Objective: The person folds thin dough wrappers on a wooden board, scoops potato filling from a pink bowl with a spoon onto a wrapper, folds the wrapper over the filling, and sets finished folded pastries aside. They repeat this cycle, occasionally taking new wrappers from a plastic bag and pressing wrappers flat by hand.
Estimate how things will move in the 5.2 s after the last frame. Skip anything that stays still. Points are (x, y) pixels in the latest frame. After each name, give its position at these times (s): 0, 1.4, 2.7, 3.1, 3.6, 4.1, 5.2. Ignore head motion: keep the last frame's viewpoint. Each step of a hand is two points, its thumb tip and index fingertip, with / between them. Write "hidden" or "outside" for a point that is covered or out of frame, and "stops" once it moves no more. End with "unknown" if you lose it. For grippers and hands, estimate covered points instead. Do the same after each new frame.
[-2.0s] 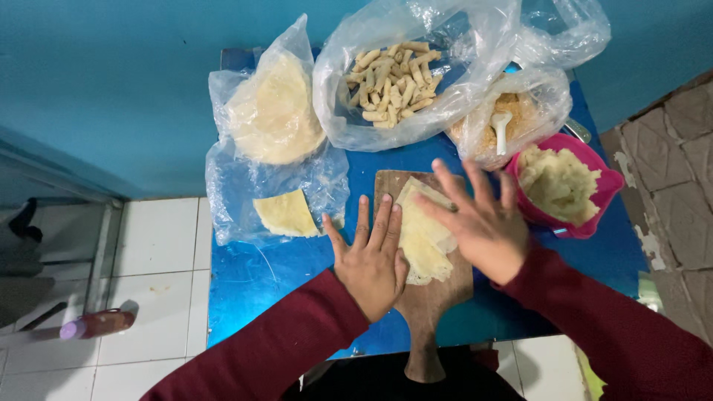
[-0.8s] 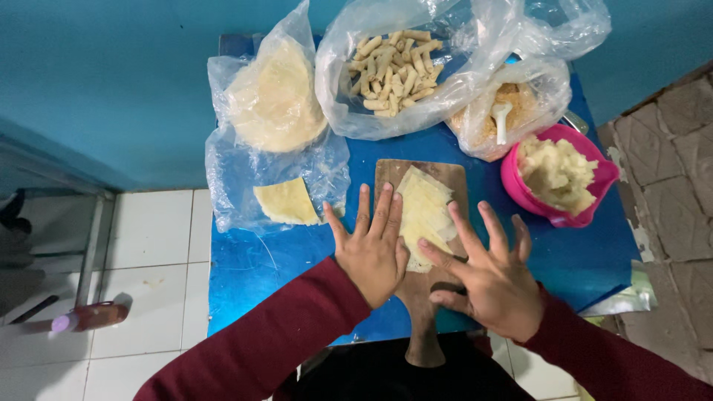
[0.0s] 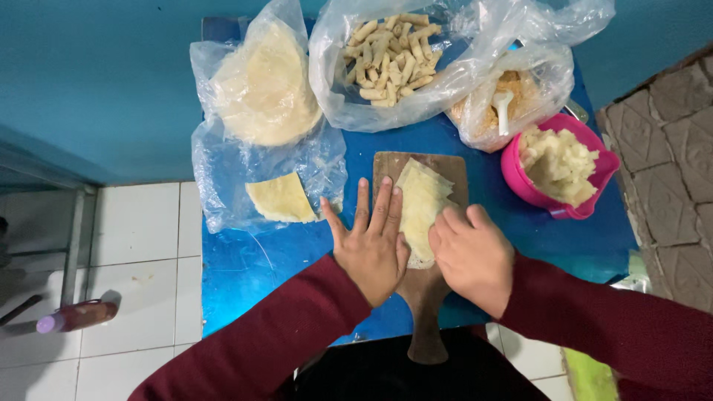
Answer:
white plastic spoon: (502, 109) (502, 109) (502, 109) (502, 109) (502, 109) (502, 109) (527, 72)
right hand: (442, 250)/(447, 237) (500, 224)/(450, 208) (467, 210)/(435, 191) (465, 225)/(437, 183) (487, 219)/(457, 197) (469, 263)/(430, 254) (517, 74)/(518, 76)

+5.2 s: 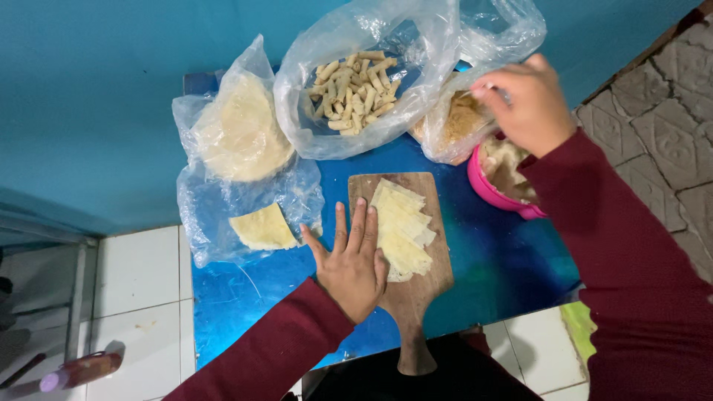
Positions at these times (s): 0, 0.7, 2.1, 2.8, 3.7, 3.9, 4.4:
white plastic spoon: (481, 89) (483, 111) (417, 251) (491, 120) (455, 121) stops
left hand: (377, 254)/(368, 210) (376, 246)/(367, 203) (375, 262)/(364, 259) (379, 266)/(362, 261) (377, 269)/(375, 264) (380, 276)/(385, 262) (381, 268)/(374, 257)
right hand: (474, 91)/(476, 93) (505, 94)/(493, 97) (453, 268)/(440, 258) (500, 142)/(496, 132) (420, 256)/(425, 251) (416, 262)/(420, 258) (413, 261)/(418, 255)

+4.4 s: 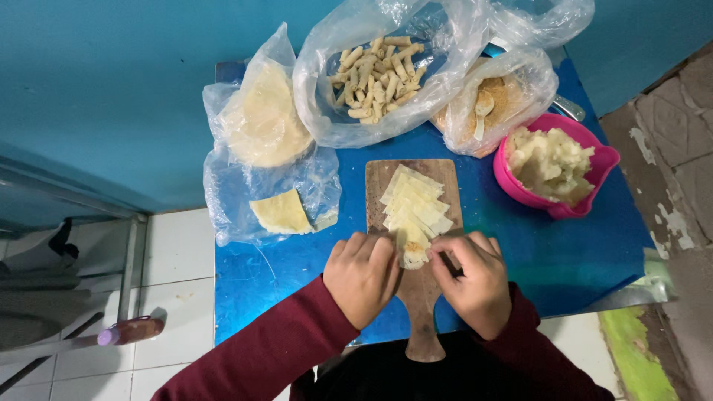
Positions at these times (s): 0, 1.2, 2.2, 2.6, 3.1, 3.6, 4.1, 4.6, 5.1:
thin yellow dough wrapper: (413, 245) (421, 245) (417, 242) (411, 240) (410, 243) (413, 236) (411, 228) (411, 220) (401, 204)
left hand: (397, 259)/(390, 248) (412, 253)/(413, 237) (410, 252)/(406, 241) (405, 252)/(400, 236) (410, 261)/(406, 245) (402, 244)/(406, 237) (398, 244)/(406, 230) (405, 233)/(404, 225) (400, 230)/(388, 211)
right hand: (431, 255)/(436, 248) (440, 250)/(441, 229) (424, 246)/(425, 241) (420, 253)/(428, 243) (423, 257)/(422, 247) (423, 244)/(424, 237) (420, 235)/(420, 231) (422, 230)/(416, 221) (417, 215)/(408, 199)

